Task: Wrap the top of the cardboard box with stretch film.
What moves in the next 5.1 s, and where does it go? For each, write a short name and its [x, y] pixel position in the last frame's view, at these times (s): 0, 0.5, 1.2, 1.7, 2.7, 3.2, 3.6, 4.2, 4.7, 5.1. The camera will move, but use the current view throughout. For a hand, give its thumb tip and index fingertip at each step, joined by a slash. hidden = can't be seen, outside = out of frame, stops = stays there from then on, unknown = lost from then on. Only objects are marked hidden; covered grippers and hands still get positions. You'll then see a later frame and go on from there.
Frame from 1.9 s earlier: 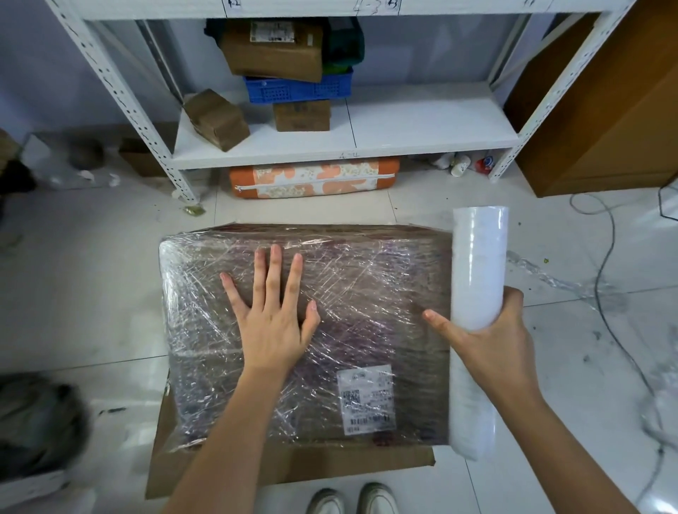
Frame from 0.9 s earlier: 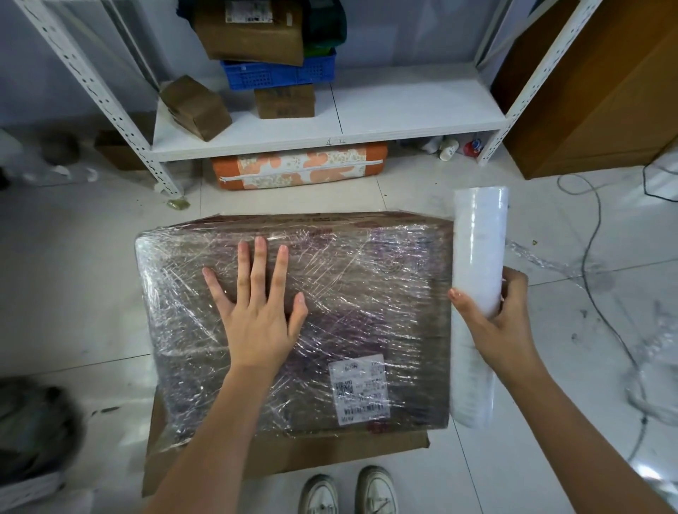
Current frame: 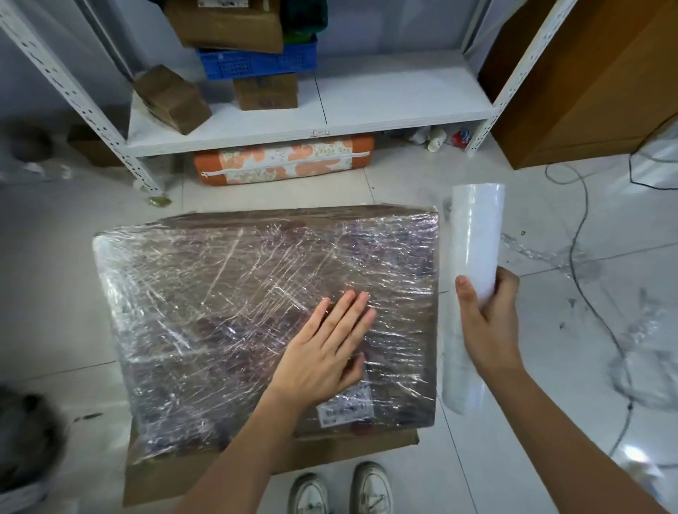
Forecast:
large film-wrapped cardboard box: [273, 325] [276, 324] [275, 321] [269, 329] [275, 335] [282, 336] [292, 335] [288, 341] [320, 316] [287, 321]
roll of stretch film: [471, 297] [462, 296] [454, 290] [454, 299] [452, 314] [452, 311] [453, 313] [467, 335] [510, 282] [419, 279]
left hand: [365, 348]/[370, 300] [318, 331]/[298, 282] [358, 362]/[359, 311] [392, 447]/[406, 405] [284, 260]/[275, 246] [440, 264]/[416, 234] [455, 253]/[422, 211] [450, 271]/[417, 236] [436, 197]/[379, 160] [330, 173]/[222, 110]
right hand: [458, 278]/[480, 269] [451, 273]/[469, 266] [444, 264]/[454, 259] [443, 272]/[455, 269] [444, 288]/[452, 279] [443, 287]/[447, 281] [457, 277]/[444, 278] [463, 302]/[449, 298] [482, 228]/[497, 242] [366, 210]/[411, 217]

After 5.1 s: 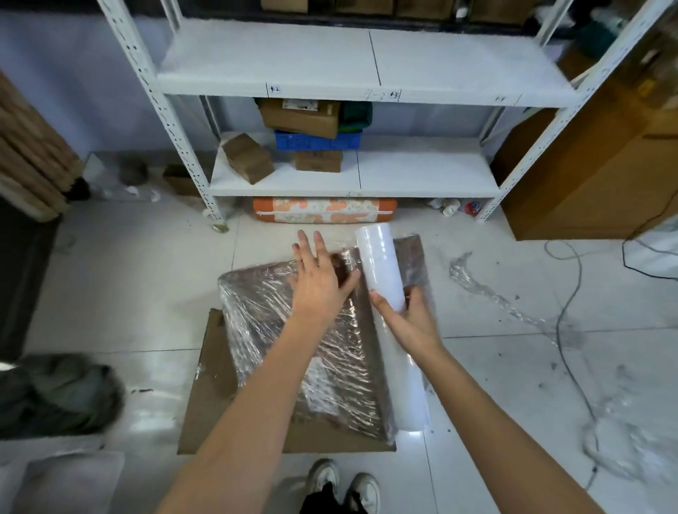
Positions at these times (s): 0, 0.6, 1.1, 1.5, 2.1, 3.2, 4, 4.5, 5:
large film-wrapped cardboard box: [328, 334] [321, 329] [345, 327] [337, 341] [314, 372] [311, 394] [313, 390] [312, 393] [319, 403]
roll of stretch film: [392, 324] [352, 319] [351, 333] [331, 362] [285, 411] [284, 450] [295, 455] [315, 412] [334, 405]
left hand: [358, 269]/[313, 233] [317, 299]/[277, 285] [312, 312]/[277, 301] [287, 350]/[253, 343] [240, 399]/[210, 396] [228, 448]/[203, 441] [229, 451]/[208, 446] [226, 455]/[204, 450] [261, 458]/[222, 448]
right hand: [371, 290]/[394, 293] [320, 294]/[340, 290] [329, 333]/[334, 305] [307, 368]/[310, 330] [253, 426]/[267, 372] [260, 481]/[261, 441] [290, 482]/[273, 436] [298, 438]/[293, 393] [306, 431]/[307, 385]

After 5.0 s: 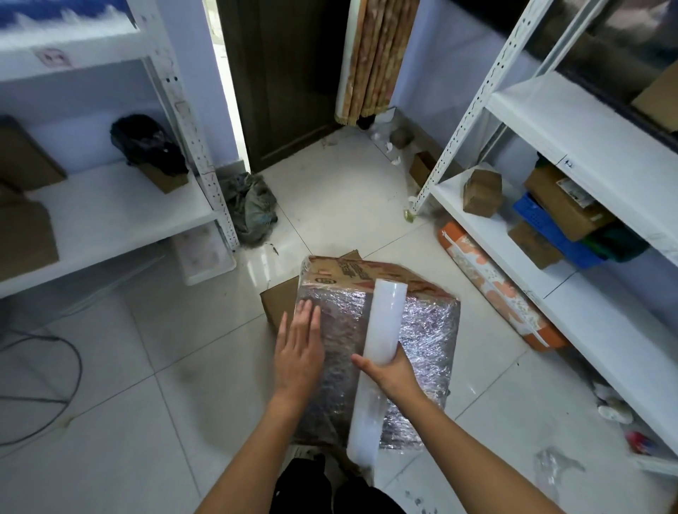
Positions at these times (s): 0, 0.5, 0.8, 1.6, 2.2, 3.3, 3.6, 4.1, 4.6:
large film-wrapped cardboard box: [374, 355] [375, 351] [376, 351] [372, 351] [373, 351] [370, 344] [368, 346] [368, 341] [367, 337]
roll of stretch film: [377, 371] [379, 364] [382, 361] [398, 358] [398, 351] [401, 346] [406, 351] [414, 345] [417, 339]
left hand: [316, 336]/[312, 304] [329, 334]/[323, 299] [341, 325]/[341, 293] [353, 296]/[349, 272] [303, 320]/[280, 298] [331, 419]/[344, 381] [328, 422]/[341, 383] [340, 425]/[328, 400] [337, 395]/[340, 397]
right hand: [350, 358]/[375, 341] [358, 366]/[386, 338] [358, 363]/[385, 335] [373, 354]/[396, 343] [375, 348]/[395, 337] [378, 348]/[406, 330] [384, 350]/[412, 333] [390, 337]/[407, 329] [399, 336]/[418, 325]

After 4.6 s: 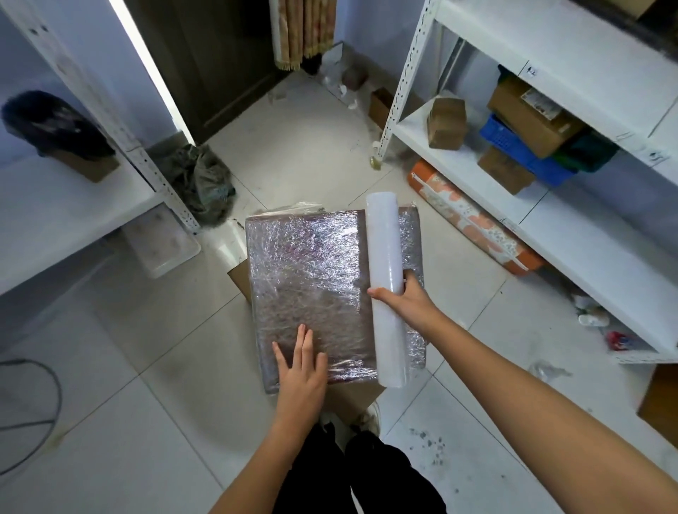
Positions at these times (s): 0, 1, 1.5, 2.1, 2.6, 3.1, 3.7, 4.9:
large film-wrapped cardboard box: [337, 298] [329, 304] [333, 302] [337, 304] [342, 303] [344, 305] [348, 300] [343, 311]
roll of stretch film: [388, 289] [416, 295] [431, 291] [431, 293] [442, 288] [443, 293] [441, 288] [440, 297]
left hand: [314, 363]/[318, 364] [329, 356]/[322, 342] [339, 313]/[327, 277] [368, 290]/[343, 259] [366, 293]/[345, 260] [363, 298]/[346, 263] [391, 239]/[385, 215] [249, 233]/[241, 222]
right hand: [368, 290]/[388, 274] [391, 292]/[423, 289] [406, 289]/[437, 288] [418, 292]/[429, 285] [426, 293]/[447, 280] [424, 290]/[437, 279] [422, 289]/[435, 274] [419, 298]/[434, 282]

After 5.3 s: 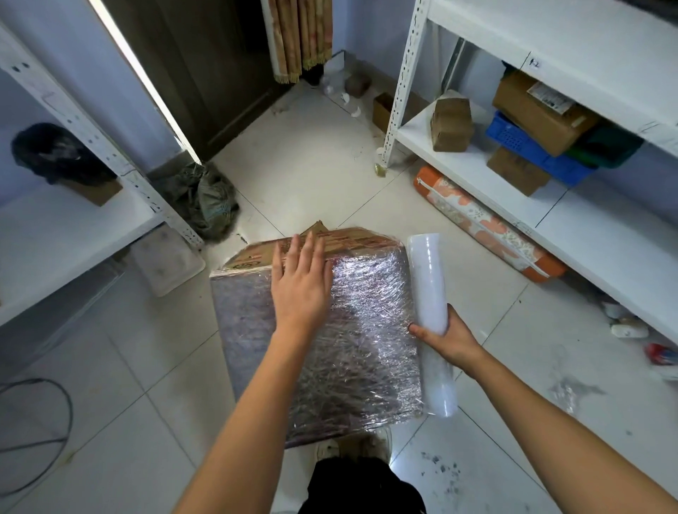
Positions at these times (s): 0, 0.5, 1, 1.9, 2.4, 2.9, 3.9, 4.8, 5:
large film-wrapped cardboard box: [321, 337] [317, 329] [318, 331] [313, 333] [312, 332] [315, 336] [316, 336] [346, 332] [341, 342]
roll of stretch film: [432, 323] [429, 313] [428, 313] [433, 308] [417, 307] [419, 316] [417, 302] [398, 315] [387, 326]
left hand: [329, 259]/[319, 239] [388, 271]/[379, 238] [396, 314]/[396, 269] [386, 397]/[408, 364] [407, 339]/[357, 309] [417, 338]/[352, 308] [402, 303]/[314, 296] [372, 316]/[289, 295] [362, 320]/[283, 307]
right hand: [410, 326]/[428, 305] [407, 315]/[426, 295] [406, 317]/[420, 298] [416, 322]/[434, 298] [404, 317]/[410, 301] [413, 294]/[411, 300] [396, 282]/[401, 282] [370, 291]/[391, 285] [363, 322]/[380, 304]

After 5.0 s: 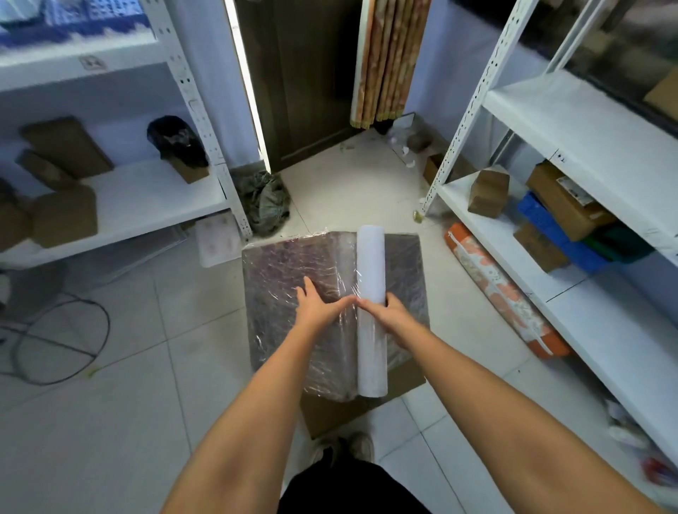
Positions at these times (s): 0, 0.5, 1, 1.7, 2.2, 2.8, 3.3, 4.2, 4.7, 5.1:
large film-wrapped cardboard box: [335, 311] [342, 311] [358, 298] [365, 303] [359, 304] [355, 305] [354, 298] [353, 288] stops
roll of stretch film: [372, 311] [380, 318] [391, 311] [401, 314] [391, 315] [389, 309] [384, 313] [390, 305] stops
left hand: [354, 297]/[303, 275] [353, 301]/[311, 271] [366, 290]/[330, 253] [365, 293]/[323, 264] [352, 295]/[311, 268] [342, 294]/[303, 270] [339, 281]/[296, 270] [371, 313]/[368, 281] [371, 309]/[368, 280] [369, 308]/[364, 278]
right hand: [354, 298]/[372, 296] [358, 312]/[392, 299] [376, 308]/[395, 293] [383, 312]/[391, 306] [382, 325]/[389, 304] [371, 315]/[388, 297] [366, 319]/[379, 301] [375, 311]/[384, 303] [375, 316]/[384, 302] [376, 317]/[388, 294]

